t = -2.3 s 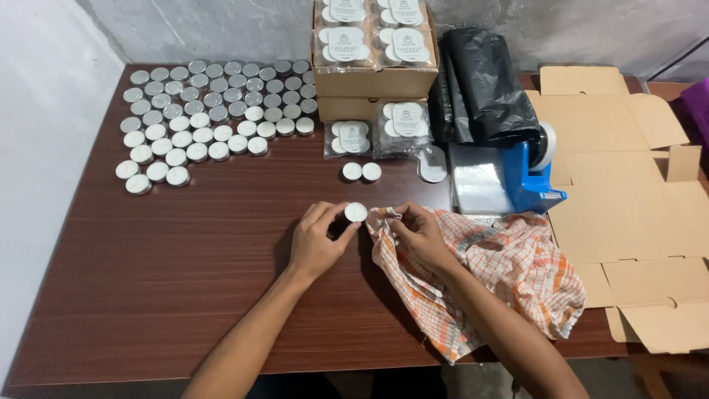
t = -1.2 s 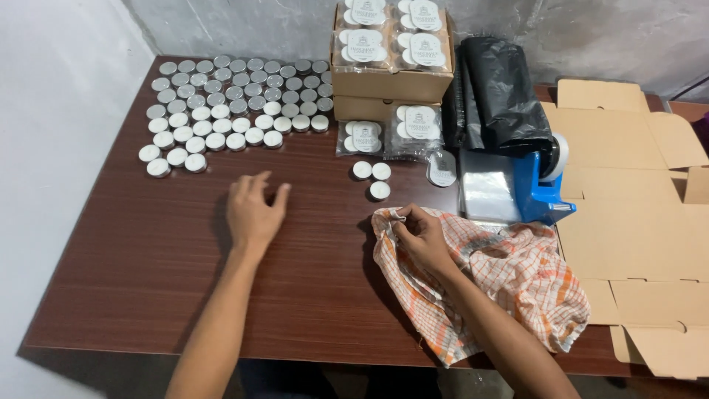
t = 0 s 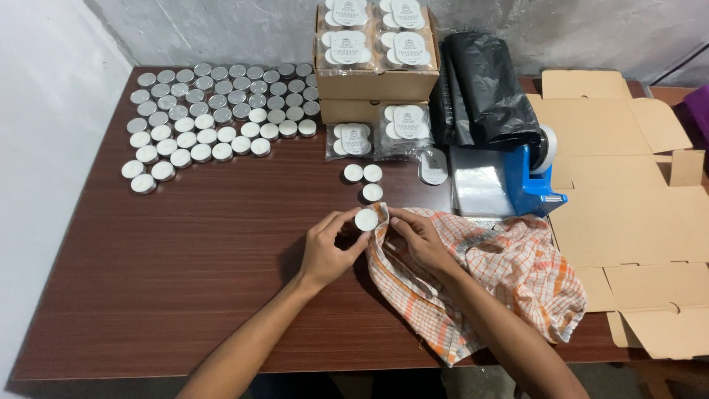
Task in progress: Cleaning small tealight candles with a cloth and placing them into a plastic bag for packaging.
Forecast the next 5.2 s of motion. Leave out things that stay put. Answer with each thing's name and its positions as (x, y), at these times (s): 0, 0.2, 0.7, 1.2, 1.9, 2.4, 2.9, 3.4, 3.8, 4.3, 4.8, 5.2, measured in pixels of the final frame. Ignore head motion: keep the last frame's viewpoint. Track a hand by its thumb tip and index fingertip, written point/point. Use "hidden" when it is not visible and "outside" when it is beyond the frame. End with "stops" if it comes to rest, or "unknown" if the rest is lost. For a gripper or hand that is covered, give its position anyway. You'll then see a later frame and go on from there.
right hand: (391, 219)/(375, 208) (385, 225)/(373, 209) (382, 232)/(381, 212) (382, 232)/(385, 212) (377, 237)/(373, 218) (376, 240)/(374, 226) (382, 235)/(381, 230) (379, 237)/(374, 220) (379, 233)/(376, 223) (382, 236)/(377, 227) (375, 240)/(370, 225) (378, 241)/(375, 227)

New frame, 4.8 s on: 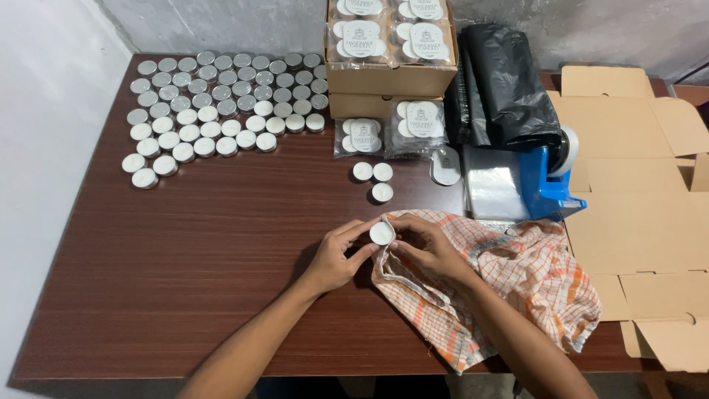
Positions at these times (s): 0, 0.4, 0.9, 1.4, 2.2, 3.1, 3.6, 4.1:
white tealight candle: (381, 234) (380, 233) (380, 231) (379, 229) (381, 233) (381, 233) (369, 217) (359, 195)
left hand: (378, 246)/(383, 218) (377, 247)/(382, 218) (374, 246)/(379, 214) (376, 244)/(374, 215) (379, 244)/(383, 216) (382, 245)/(379, 216) (370, 229)/(363, 207) (361, 210)/(348, 194)
right hand: (385, 244)/(380, 228) (389, 244)/(385, 230) (387, 241)/(387, 231) (390, 237)/(389, 230) (393, 240)/(389, 231) (393, 240)/(384, 220) (404, 225)/(404, 217) (395, 237)/(392, 230)

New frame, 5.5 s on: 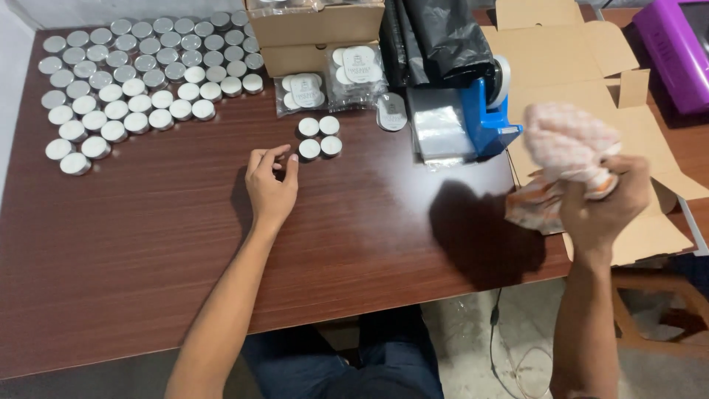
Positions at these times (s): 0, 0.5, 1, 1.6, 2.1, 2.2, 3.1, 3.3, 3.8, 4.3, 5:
white tealight candle: (330, 145) (330, 145) (330, 145) (330, 145) (330, 145) (330, 145) (330, 145) (330, 145) (365, 131) (360, 146) (334, 184)
clear plastic bag: hidden hidden (444, 131) (440, 129) (453, 141) (426, 145) (278, 140) (258, 134) (301, 157) (317, 167) (330, 169)
left hand: (293, 158)/(290, 148) (295, 159)/(292, 149) (295, 159)/(291, 149) (292, 157)/(289, 149) (302, 163)/(309, 155) (323, 176)/(324, 160) (262, 147)/(257, 137) (249, 144)/(250, 132) (290, 160)/(287, 149) (303, 168)/(303, 156) (311, 168)/(324, 155)
right hand: (590, 171)/(607, 171) (543, 164)/(558, 159) (542, 154)/(543, 154) (461, 151)/(462, 150) (487, 146)/(483, 138) (475, 161)/(464, 149) (342, 137)/(349, 128) (330, 157)/(344, 138) (358, 146)/(368, 114) (357, 164)/(361, 130) (355, 175)/(341, 144)

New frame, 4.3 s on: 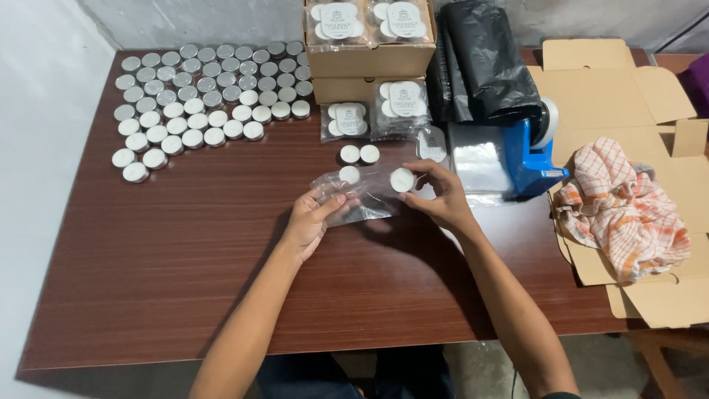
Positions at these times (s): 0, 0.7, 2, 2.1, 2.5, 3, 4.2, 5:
white tealight candle: (402, 180) (373, 215) (334, 198) (334, 198) (341, 205) (353, 215) (337, 207) (319, 197)
white tealight candle: (349, 175) (349, 175) (403, 176) (413, 165) (397, 187) (377, 194) (335, 184) (311, 175)
white tealight candle: (350, 154) (350, 154) (350, 154) (350, 154) (350, 154) (350, 154) (350, 154) (394, 169)
clear plastic bag: (357, 196) (371, 200) (349, 178) (351, 178) (361, 189) (368, 199) (342, 185) (327, 175)
left hand: (344, 197)/(345, 184) (353, 198)/(366, 186) (322, 179)/(337, 168) (322, 178)/(338, 169) (336, 189)/(351, 178) (353, 208)/(362, 188) (336, 195)/(337, 175) (319, 175)/(321, 167)
right hand: (398, 198)/(405, 165) (396, 209)/(385, 178) (400, 190)/(414, 174) (408, 180)/(417, 160) (401, 202)/(397, 174) (395, 203)/(392, 177) (420, 179)/(405, 161) (392, 197)/(391, 174)

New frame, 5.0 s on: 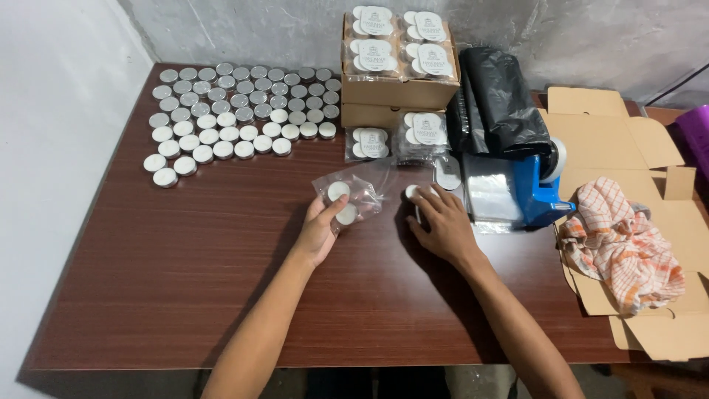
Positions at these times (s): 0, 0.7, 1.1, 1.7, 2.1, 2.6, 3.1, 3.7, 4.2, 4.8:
white tealight candle: (346, 214) (369, 229) (361, 226) (373, 236) (382, 244) (383, 242) (368, 228) (373, 233) (386, 245) (387, 253)
white tealight candle: (338, 193) (365, 207) (355, 202) (371, 212) (383, 222) (381, 220) (361, 207) (369, 211) (385, 223) (385, 230)
white tealight candle: (412, 193) (432, 198) (432, 198) (432, 198) (432, 198) (432, 198) (432, 198) (454, 194) (426, 222) (409, 229)
white tealight candle: (391, 176) (391, 176) (391, 176) (449, 206) (430, 225) (405, 239) (387, 220) (392, 228) (406, 245) (408, 253)
clear plastic bag: (354, 194) (382, 211) (379, 201) (395, 217) (404, 229) (403, 226) (383, 205) (392, 213) (407, 230) (409, 236)
left hand: (350, 193)/(350, 185) (376, 213)/(376, 195) (364, 208)/(370, 189) (376, 217)/(386, 202) (388, 230)/(396, 211) (385, 224)/(395, 214) (366, 205)/(377, 197) (372, 212)/(387, 201) (395, 232)/(404, 221) (397, 238)/(405, 227)
right hand: (410, 219)/(411, 197) (436, 213)/(432, 196) (451, 215)/(461, 193) (444, 223)/(454, 195) (432, 238)/(427, 211) (431, 231)/(419, 229) (445, 206)/(448, 195) (449, 205)/(459, 189) (427, 236)/(424, 210) (422, 233)/(415, 219)

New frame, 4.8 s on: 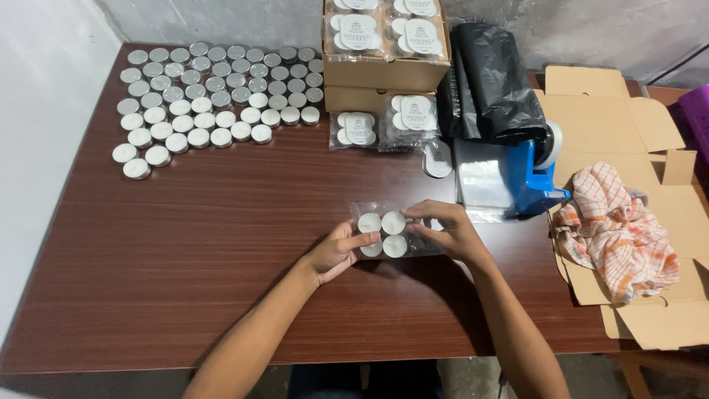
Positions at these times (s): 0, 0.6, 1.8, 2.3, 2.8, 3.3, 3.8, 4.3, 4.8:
white tealight candle: (371, 247) (378, 234) (405, 244) (404, 249) stops
white tealight candle: (369, 224) (361, 224) (385, 249) (382, 251) stops
white tealight candle: (393, 223) (378, 210) (387, 232) (385, 233) (387, 233) (384, 234) stops
white tealight candle: (394, 246) (394, 222) (408, 228) (407, 230) (408, 230) (405, 232) (407, 233) (405, 232) hidden
clear plastic bag: (394, 229) (390, 205) (392, 223) stops
white printed paper label: (436, 158) (436, 158) (436, 158) (437, 158) (476, 144) (466, 131) (417, 164) (401, 200) (394, 227)
left hand: (381, 232)/(390, 219) (360, 210)/(370, 201) (372, 218)/(388, 219) (374, 214)/(390, 213) (377, 221)/(397, 212) (376, 225)/(392, 209) (377, 226)/(390, 207) (375, 225)/(388, 209) (373, 215)/(388, 207)
right hand: (408, 226)/(400, 212) (408, 213)/(409, 208) (426, 196)/(419, 196) (436, 181)/(438, 171) (486, 152)/(497, 150) (464, 155)/(468, 113) (420, 156)/(414, 137) (403, 184)/(391, 180) (405, 209)/(396, 201)

